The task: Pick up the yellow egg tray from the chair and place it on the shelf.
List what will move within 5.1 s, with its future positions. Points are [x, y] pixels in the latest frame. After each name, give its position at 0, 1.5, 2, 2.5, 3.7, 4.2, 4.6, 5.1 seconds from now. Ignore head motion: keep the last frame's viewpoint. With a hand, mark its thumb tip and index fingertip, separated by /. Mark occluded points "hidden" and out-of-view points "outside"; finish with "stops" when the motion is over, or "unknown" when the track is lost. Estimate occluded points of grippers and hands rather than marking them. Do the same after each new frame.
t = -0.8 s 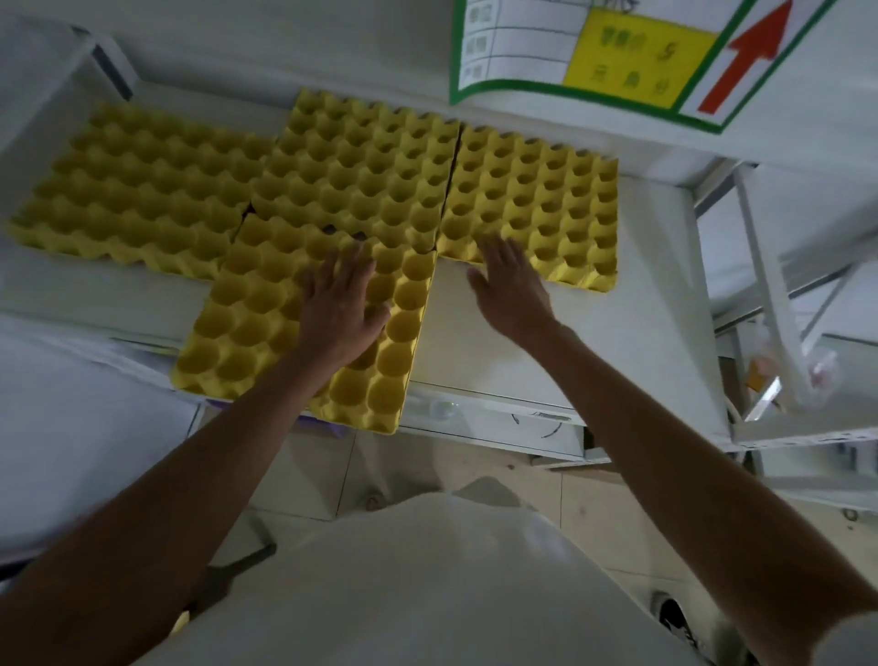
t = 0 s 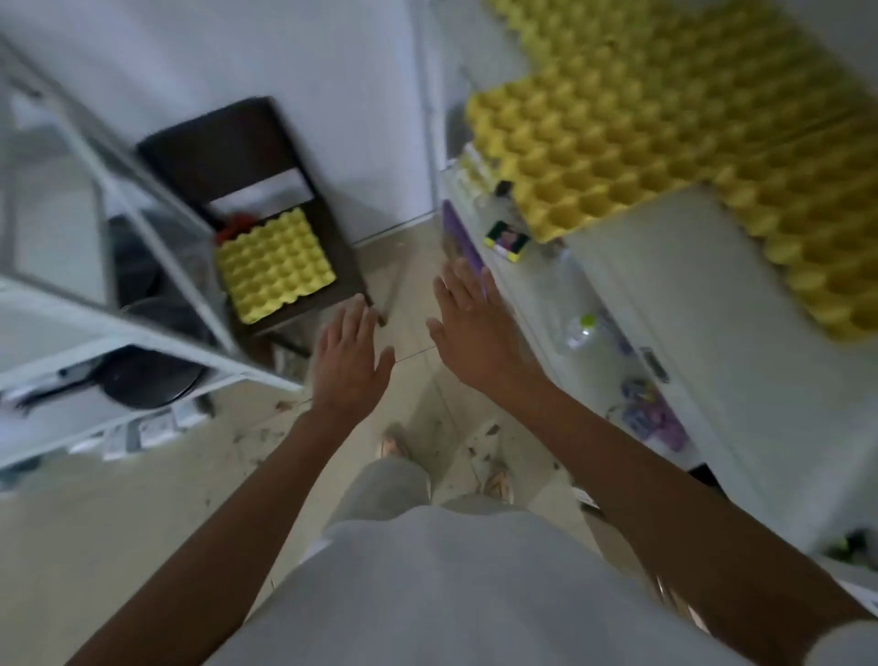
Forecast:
yellow egg tray: [274, 265] [274, 265] [293, 277] [310, 288] [424, 295] [526, 365] [606, 332] [681, 312]
left hand: [388, 352]/[372, 316] [244, 270]/[236, 270] unknown
right hand: [433, 320]/[444, 281] [309, 254]/[322, 253] unknown

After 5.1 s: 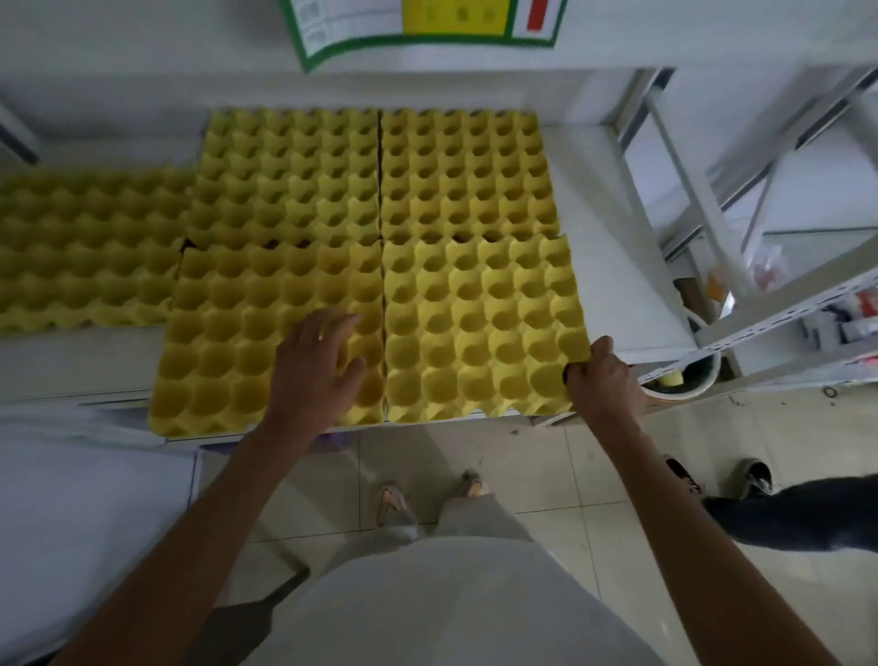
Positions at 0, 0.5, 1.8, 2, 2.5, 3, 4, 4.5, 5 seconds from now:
left hand: [362, 358]/[355, 317] [368, 365]/[353, 324] [312, 258]/[300, 229] [311, 258]/[304, 230] [305, 261]/[304, 231] [304, 258]/[303, 230] [86, 298]/[78, 266] [119, 306]/[120, 273] [121, 303]/[121, 271]
right hand: [580, 371]/[594, 364] [580, 361]/[589, 350] [480, 242]/[482, 216] [465, 243]/[463, 221] [467, 246]/[462, 226] [469, 247]/[463, 227] [246, 267]/[241, 224] [253, 261]/[251, 222] [257, 261]/[253, 220]

